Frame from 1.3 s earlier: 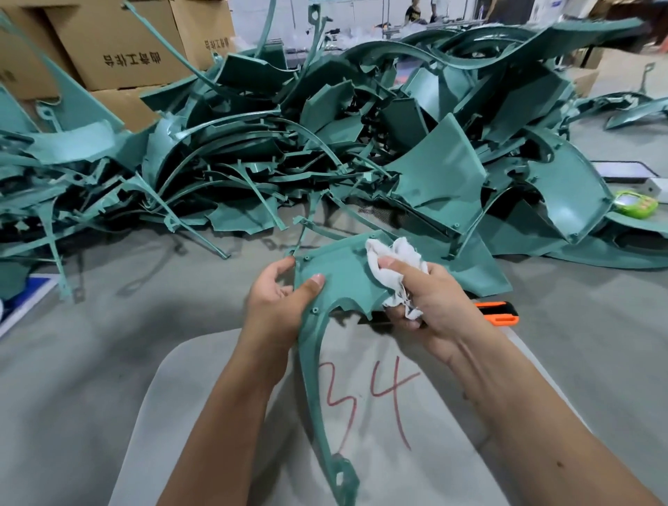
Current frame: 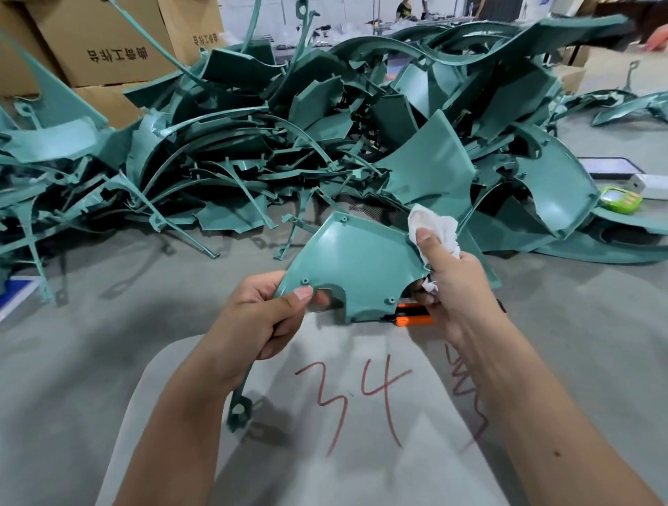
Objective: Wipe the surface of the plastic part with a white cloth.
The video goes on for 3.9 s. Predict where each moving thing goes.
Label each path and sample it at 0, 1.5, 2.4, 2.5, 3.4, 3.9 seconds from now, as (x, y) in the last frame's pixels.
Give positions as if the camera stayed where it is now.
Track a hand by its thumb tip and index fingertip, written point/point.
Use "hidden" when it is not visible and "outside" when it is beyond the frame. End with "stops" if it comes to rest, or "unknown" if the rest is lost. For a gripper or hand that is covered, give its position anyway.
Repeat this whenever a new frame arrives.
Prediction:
green plastic part: (355, 261) (325, 255) (316, 259) (323, 279) (242, 249) hidden
white cloth: (433, 232) (385, 254) (394, 260) (396, 260) (388, 237) hidden
left hand: (313, 288)/(320, 305) (306, 272)/(299, 255) (327, 281)/(320, 255) (332, 305)/(327, 280) (243, 277)/(226, 265) outside
right hand: (416, 233)/(409, 248) (364, 258)/(357, 245) (365, 259)/(360, 249) (369, 258)/(363, 253) (348, 275)/(413, 211) unknown

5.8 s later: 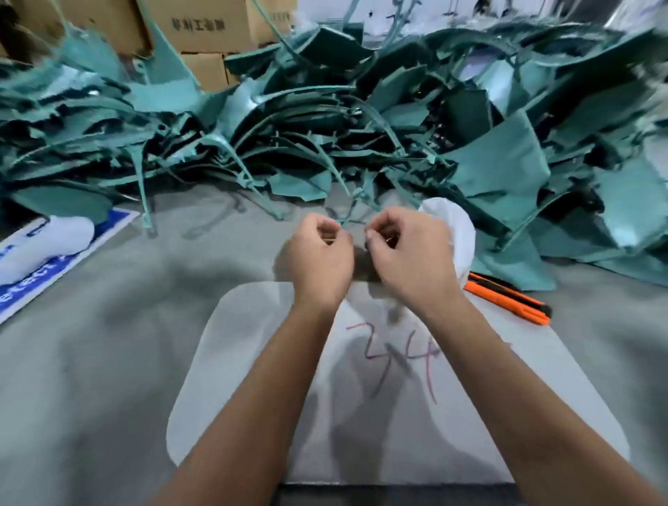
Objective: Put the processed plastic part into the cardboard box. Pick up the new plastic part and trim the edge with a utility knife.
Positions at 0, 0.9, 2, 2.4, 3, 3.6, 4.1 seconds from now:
white cloth: (453, 232) (453, 232) (302, 228) (275, 210) (270, 234) (241, 242) (241, 242)
green plastic part: hidden (437, 149) (255, 119) (269, 117) (288, 115) (358, 229) (360, 243)
orange utility knife: (496, 294) (496, 294) (496, 294) (496, 294) (496, 294) (449, 240) (466, 216)
left hand: (339, 237)/(340, 230) (440, 180)/(429, 168) (258, 126)/(268, 89) unknown
right hand: (374, 231)/(366, 233) (467, 69)/(455, 81) (374, 264)/(383, 240) (325, 263)/(329, 260) (300, 252)/(291, 221) (431, 260)/(435, 252) (434, 219)/(449, 212)

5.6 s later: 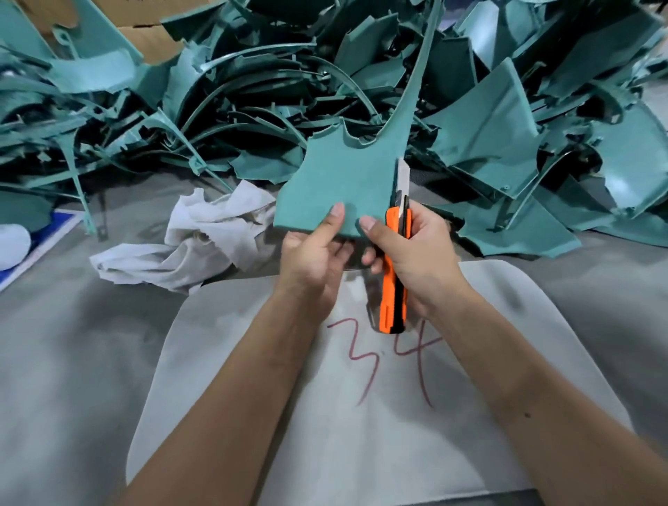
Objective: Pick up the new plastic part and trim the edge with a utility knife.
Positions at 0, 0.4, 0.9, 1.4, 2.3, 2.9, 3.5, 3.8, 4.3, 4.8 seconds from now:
green plastic part: (347, 179) (327, 177) (349, 186) (355, 196) (351, 201) (327, 221) (310, 240) (305, 252) (312, 208) (334, 211)
orange utility knife: (396, 256) (381, 219) (394, 209) (424, 200) (413, 214) (418, 214) (465, 194) (489, 187) (374, 227) (372, 232)
left hand: (341, 208)/(344, 209) (308, 204)/(312, 200) (324, 214)/(341, 210) (319, 223)/(327, 220) (310, 225)/(321, 222) (281, 229)/(272, 229) (270, 241)/(265, 238) (262, 246)/(249, 244) (305, 216)/(297, 215) (303, 222)/(310, 221)
right hand: (362, 218)/(372, 222) (380, 208)/(372, 191) (393, 200)/(407, 219) (419, 187)/(429, 209) (404, 196)/(421, 223) (401, 203)/(414, 228) (443, 183)/(457, 213) (471, 172)/(477, 208) (362, 232)/(369, 240) (357, 238)/(373, 250)

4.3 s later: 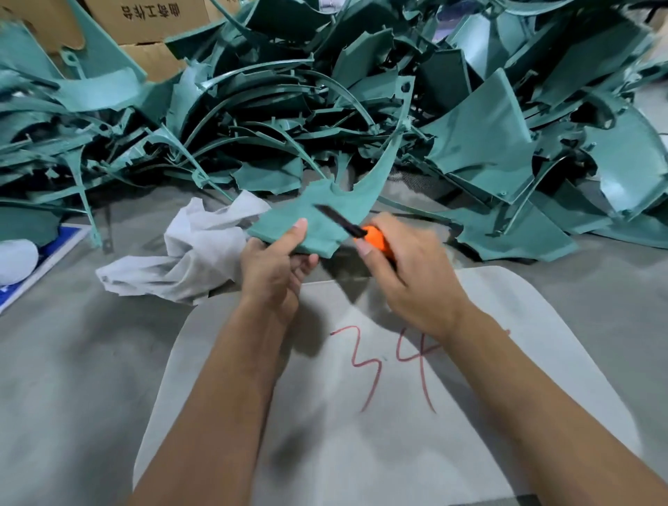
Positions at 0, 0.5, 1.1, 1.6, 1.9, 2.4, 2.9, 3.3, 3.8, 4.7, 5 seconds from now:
green plastic part: (313, 217) (335, 219) (342, 217) (363, 185) (349, 211) (348, 199) (334, 206) (356, 205) (360, 207) (355, 205) (347, 216)
orange utility knife: (371, 238) (367, 244) (375, 242) (437, 215) (433, 209) (363, 228) (410, 204) (366, 233) (376, 233) (361, 238) (414, 209)
left hand: (306, 225)/(298, 225) (304, 231)/(311, 230) (308, 228)/(317, 230) (304, 243)/(300, 174) (320, 221)/(321, 220) (328, 230)/(328, 221) (318, 229)/(308, 227) (331, 233)/(337, 216) (335, 238)/(336, 221) (325, 243)/(336, 228) (330, 233)/(320, 234)
right hand: (362, 240)/(369, 248) (357, 246)/(374, 257) (348, 246)/(359, 207) (412, 199)/(420, 200) (389, 203)/(428, 173) (353, 232)/(368, 227) (403, 199)/(409, 212) (357, 237)/(370, 234) (369, 231)/(380, 238) (352, 240)/(368, 242) (400, 207)/(405, 216)

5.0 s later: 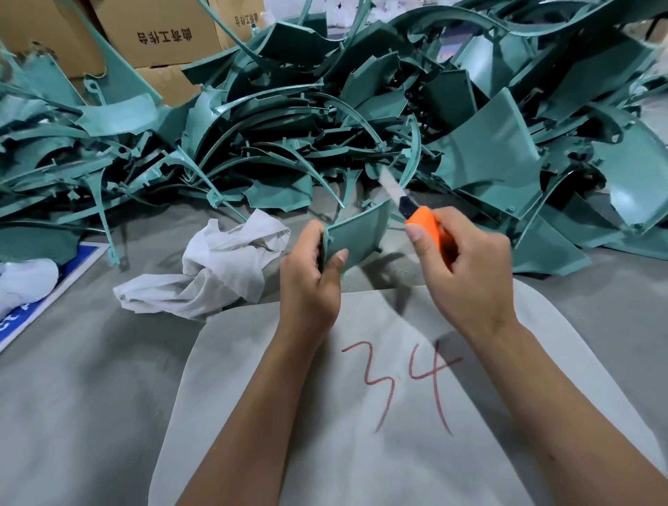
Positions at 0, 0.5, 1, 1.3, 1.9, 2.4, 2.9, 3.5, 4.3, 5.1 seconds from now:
green plastic part: (357, 234) (336, 234) (311, 247) (293, 255) (283, 258) (277, 240) (320, 253) (334, 254) (327, 252) (318, 252)
orange utility knife: (423, 226) (426, 225) (427, 228) (447, 218) (441, 220) (461, 209) (431, 222) (419, 233) (466, 210) (518, 199)
left hand: (340, 250)/(330, 252) (321, 250)/(320, 230) (288, 264)/(292, 237) (253, 264)/(257, 256) (250, 273)/(242, 263) (239, 251)/(244, 230) (305, 261)/(317, 228) (327, 283)/(344, 261) (326, 274)/(346, 253) (318, 272)/(336, 259)
right hand: (409, 225)/(414, 234) (422, 222)/(424, 235) (426, 223)/(426, 239) (445, 212)/(443, 231) (442, 214)/(441, 233) (469, 203)/(448, 220) (435, 217)/(427, 231) (402, 237)/(419, 231) (449, 210)/(460, 209) (501, 191)/(522, 194)

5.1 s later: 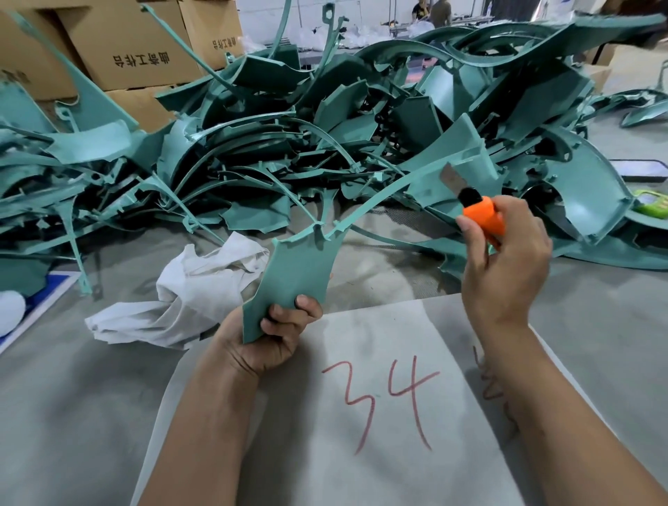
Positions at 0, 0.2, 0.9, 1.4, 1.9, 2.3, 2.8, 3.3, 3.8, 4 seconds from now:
green plastic part: (296, 273) (297, 272) (292, 265) (290, 282) (271, 268) (311, 282) (312, 282) (312, 286) (311, 282) (304, 279)
orange utility knife: (481, 217) (482, 215) (484, 220) (490, 232) (441, 224) (345, 269) (338, 278) (343, 271) (347, 266) (348, 261)
left hand: (296, 293)/(314, 279) (304, 295)/(326, 282) (295, 283)/(314, 270) (284, 302)/(298, 282) (286, 282)/(291, 273) (319, 274)/(342, 300) (322, 283)/(333, 296) (347, 296)/(347, 303) (337, 293)/(351, 296) (335, 284)/(356, 289)
right hand: (465, 210)/(485, 212) (467, 212)/(487, 210) (467, 211)/(489, 212) (440, 218)/(480, 206) (440, 219)/(434, 230) (344, 268)/(344, 264) (339, 281)/(342, 266) (340, 275)/(344, 259) (353, 265)/(344, 264) (353, 260)/(343, 265)

